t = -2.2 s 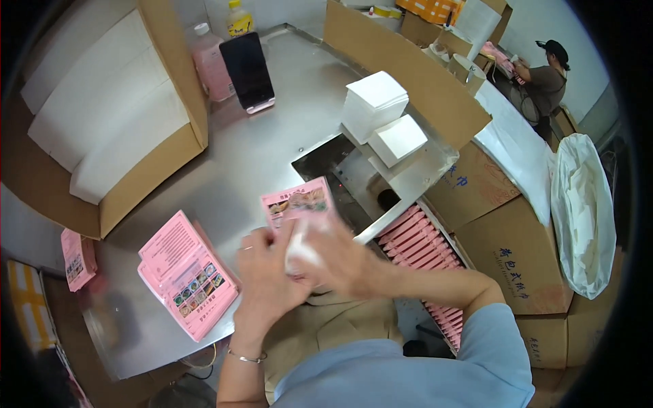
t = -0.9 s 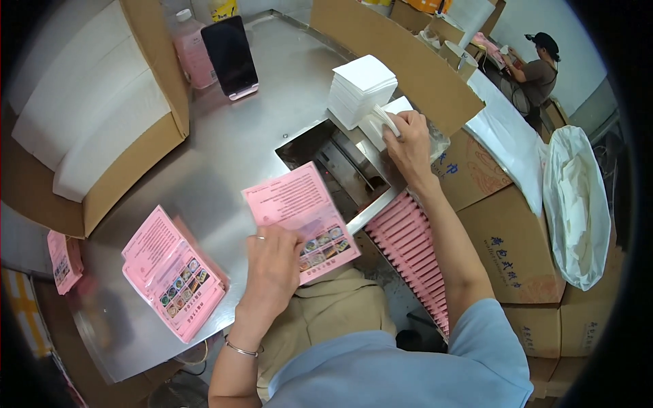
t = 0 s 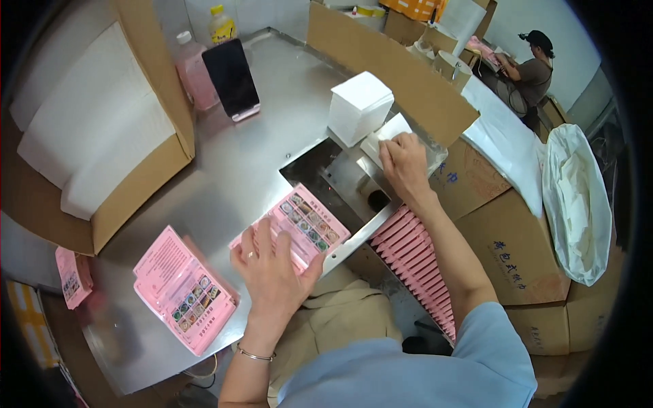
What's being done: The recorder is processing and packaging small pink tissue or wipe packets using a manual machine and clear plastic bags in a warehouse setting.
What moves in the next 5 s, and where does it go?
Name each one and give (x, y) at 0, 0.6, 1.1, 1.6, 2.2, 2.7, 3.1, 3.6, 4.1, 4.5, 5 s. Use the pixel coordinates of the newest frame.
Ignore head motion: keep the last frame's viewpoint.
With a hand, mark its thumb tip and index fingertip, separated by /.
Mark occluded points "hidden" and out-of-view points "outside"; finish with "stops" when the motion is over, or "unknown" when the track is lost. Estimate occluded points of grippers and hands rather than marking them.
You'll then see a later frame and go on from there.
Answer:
pink tissue packet: (291, 235) (297, 218) (355, 187) (355, 187) hidden hidden hidden hidden hidden hidden hidden
pink tissue packet: (185, 290) (185, 290) (181, 282) (300, 254) (277, 235) (280, 230) (285, 236) (286, 234) (328, 206) (328, 206) hidden
pink tissue packet: hidden hidden hidden (183, 299) (183, 299) (183, 299) (183, 299) (183, 299) (183, 299) (183, 299) (159, 284)
short white tissue stack: (387, 139) (387, 139) (387, 139) (387, 139) (387, 139) (387, 139) (387, 139) (387, 139) (387, 139) (395, 128) hidden
folded white tissues: hidden hidden (394, 131) (302, 229) (283, 267) (275, 234) hidden hidden hidden hidden hidden
folded white tissues: hidden hidden hidden hidden hidden hidden (386, 139) (297, 253) hidden hidden hidden
left hand: (312, 254)/(287, 231) (310, 266)/(294, 217) (177, 316)/(169, 301) (301, 279)/(293, 246) (289, 276)/(268, 239) (296, 261)/(269, 235) (302, 258)/(274, 239) (299, 275)/(278, 231) (243, 309)/(213, 278) (177, 300)/(146, 274) (162, 295)/(159, 292)
right hand: (379, 150)/(384, 153) (302, 226)/(292, 208) (382, 156)/(386, 142) (319, 251)/(300, 237) (298, 291)/(282, 281) (369, 160)/(376, 154) (382, 154)/(384, 151) (308, 277)/(292, 262) (340, 203)/(346, 200) (402, 137)/(402, 131) (352, 112)/(361, 110)

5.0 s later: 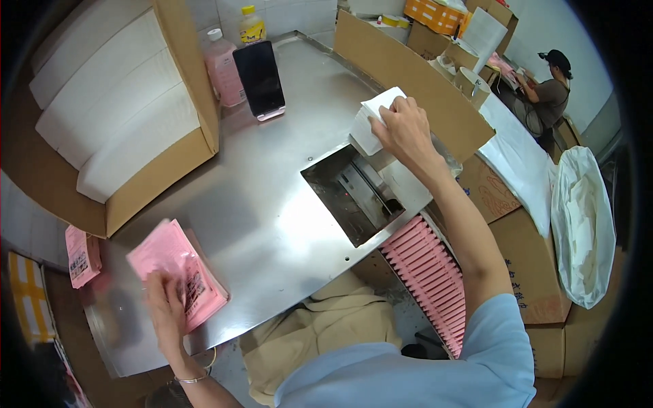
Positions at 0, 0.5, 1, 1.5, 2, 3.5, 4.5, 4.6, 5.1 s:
pink tissue packet: (171, 270) (273, 252) (277, 253) (285, 245) (292, 243) (292, 257) (297, 248) (298, 249) (299, 221)
tall white tissue stack: (377, 120) (377, 120) (377, 120) (377, 120) (383, 123) (411, 150) stops
folded white tissues: (384, 104) (385, 105) (278, 156) (292, 266) (283, 245) hidden hidden hidden hidden
left hand: (172, 282)/(169, 279) (286, 260)/(269, 255) (293, 259)/(279, 258) (296, 282)/(273, 242) (301, 259)/(281, 231) (289, 243)/(263, 227) (300, 260)/(274, 238) (295, 261)/(276, 241) (307, 261)/(297, 220)
right hand: (374, 121)/(383, 120) (386, 115)/(386, 110) (269, 166)/(268, 155) (306, 277)/(286, 268) (358, 127)/(363, 99) (389, 132)/(397, 131) (409, 141)/(407, 139) (417, 146)/(413, 134) (295, 219)/(290, 207)

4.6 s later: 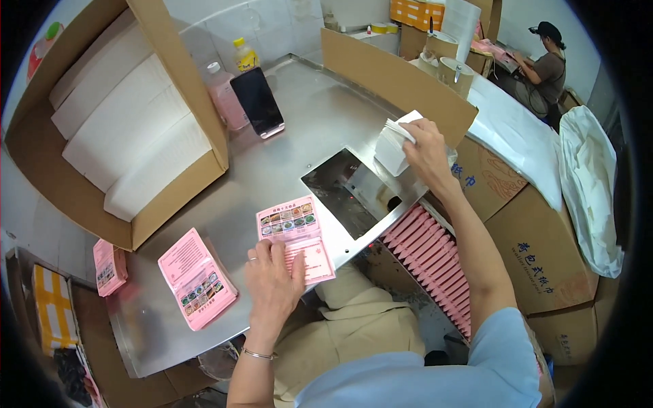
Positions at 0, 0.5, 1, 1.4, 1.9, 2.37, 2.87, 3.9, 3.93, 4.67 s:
pink tissue packet: (295, 242) (295, 219) (360, 192) (360, 192) hidden hidden hidden hidden hidden hidden
pink tissue packet: (197, 278) (197, 278) (194, 277) (292, 248) (295, 246) (312, 246) (299, 232) (321, 248) (325, 248) (355, 199)
folded white tissues: hidden hidden (400, 126) (404, 126) (405, 126) (410, 127) (294, 221) hidden hidden hidden
left hand: (300, 260)/(281, 242) (312, 259)/(297, 219) (183, 291)/(178, 283) (290, 262)/(291, 246) (307, 260)/(294, 258) (318, 263)/(308, 257) (319, 266)/(289, 227) (327, 261)/(306, 242) (327, 267)/(309, 245) (215, 293)/(210, 280)
right hand: (406, 140)/(401, 129) (300, 223)/(295, 212) (392, 147)/(399, 134) (397, 141)/(400, 136) (402, 142)/(403, 140) (406, 143)/(403, 125) (307, 244)/(309, 239) (413, 142)/(407, 127) (403, 152)/(394, 135) (375, 183)/(377, 174)

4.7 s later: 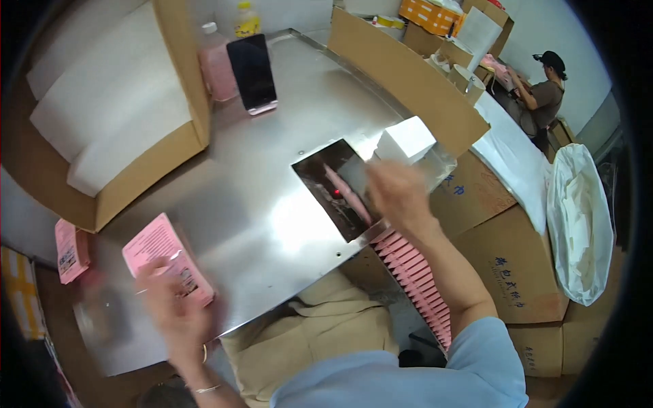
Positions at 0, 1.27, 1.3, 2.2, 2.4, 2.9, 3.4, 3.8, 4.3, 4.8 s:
pink tissue packet: (167, 265) (278, 235) (278, 236) (302, 242) (315, 199) (363, 188) (363, 188) hidden hidden hidden
pink tissue packet: hidden (170, 273) (170, 273) (170, 273) (170, 273) (165, 271) (295, 234) (281, 246) (311, 247) (324, 194)
folded white tissues: hidden (407, 134) (408, 134) (305, 242) (309, 188) hidden hidden hidden hidden hidden
folded white tissues: hidden hidden hidden hidden hidden (405, 132) (299, 265) (280, 248) hidden hidden
left hand: (188, 292)/(182, 278) (283, 262)/(262, 232) (284, 262)/(263, 233) (299, 274)/(290, 223) (283, 278)/(275, 229) (159, 288)/(152, 280) (299, 280)/(289, 240) (297, 269)/(274, 235) (305, 270)/(294, 240) (300, 274)/(288, 225)
right hand: (372, 179)/(375, 170) (380, 147)/(394, 142) (382, 147)/(393, 144) (301, 255)/(293, 239) (316, 193)/(309, 179) (392, 148)/(399, 143) (319, 272)/(301, 254) (343, 207)/(338, 194) (394, 160)/(391, 145) (321, 189)/(316, 179)

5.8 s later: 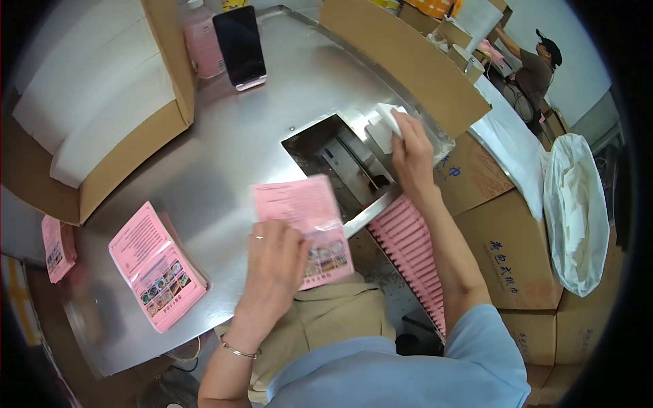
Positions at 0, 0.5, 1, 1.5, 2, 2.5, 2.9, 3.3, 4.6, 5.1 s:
pink tissue packet: (304, 232) (277, 221) (284, 215) (290, 212) (358, 174) (358, 174) hidden hidden hidden hidden
pink tissue packet: (157, 266) (157, 266) (157, 266) (157, 266) (156, 264) (243, 223) (271, 212) (258, 222) (268, 224) (268, 224)
tall white tissue stack: (387, 132) (387, 132) (387, 132) (387, 132) (393, 129) (385, 131) (269, 241) hidden hidden hidden
folded white tissues: (391, 118) (272, 203) hidden hidden hidden hidden hidden hidden hidden hidden
long white tissue block: hidden hidden hidden hidden hidden hidden hidden (67, 65) (63, 53) (45, 49)
left hand: (297, 248)/(290, 237) (294, 248)/(267, 207) (306, 244)/(268, 216) (299, 249)/(280, 193) (164, 290)/(156, 273) (237, 251)/(239, 243) (286, 266)/(259, 216) (294, 255)/(254, 210) (57, 94)/(30, 95) unknown
right hand: (390, 143)/(384, 120) (299, 229)/(293, 217) (389, 135)/(391, 126) (289, 221)/(276, 206) (376, 145)/(384, 142) (374, 153)/(378, 144) (292, 265)/(274, 250) (278, 210)/(268, 209) (118, 33)/outside (109, 38)/outside

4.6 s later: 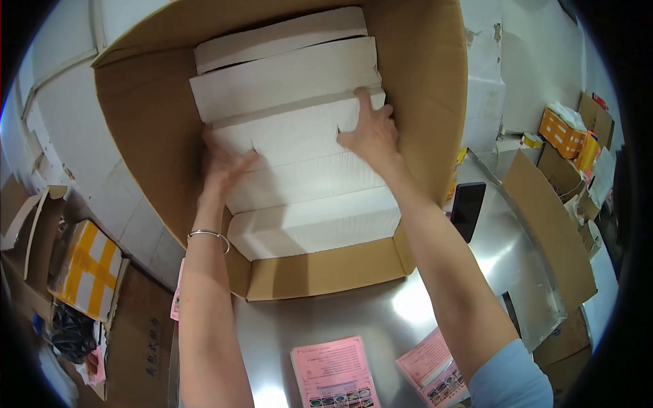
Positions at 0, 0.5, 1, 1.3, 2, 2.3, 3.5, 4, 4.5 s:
long white tissue block: (294, 131) (308, 135) (465, 294) (464, 288) (449, 296) (450, 294) (425, 310) (487, 265) (514, 241)
white tissue stack: hidden hidden hidden hidden (539, 241) (545, 251) (545, 251) (535, 246) (549, 299)
white tissue stack: hidden hidden hidden hidden hidden hidden (535, 253) (535, 253) (549, 277)
white tissue stack: hidden hidden hidden hidden hidden hidden (490, 243) (492, 252) (525, 258)
left hand: (252, 154)/(212, 128) (242, 171)/(188, 134) (373, 306)/(322, 263) (403, 304)/(370, 270) (381, 301)/(328, 270) (389, 304)/(353, 271) (414, 309)/(381, 271) (467, 253)/(462, 253) (501, 231)/(490, 236)
right hand: (345, 137)/(364, 96) (349, 147)/(374, 104) (475, 274)/(500, 220) (488, 288)/(496, 256) (530, 271)/(541, 251) (468, 307)/(480, 266) (485, 279)/(485, 260) (548, 248)/(544, 237) (561, 312)/(554, 300)

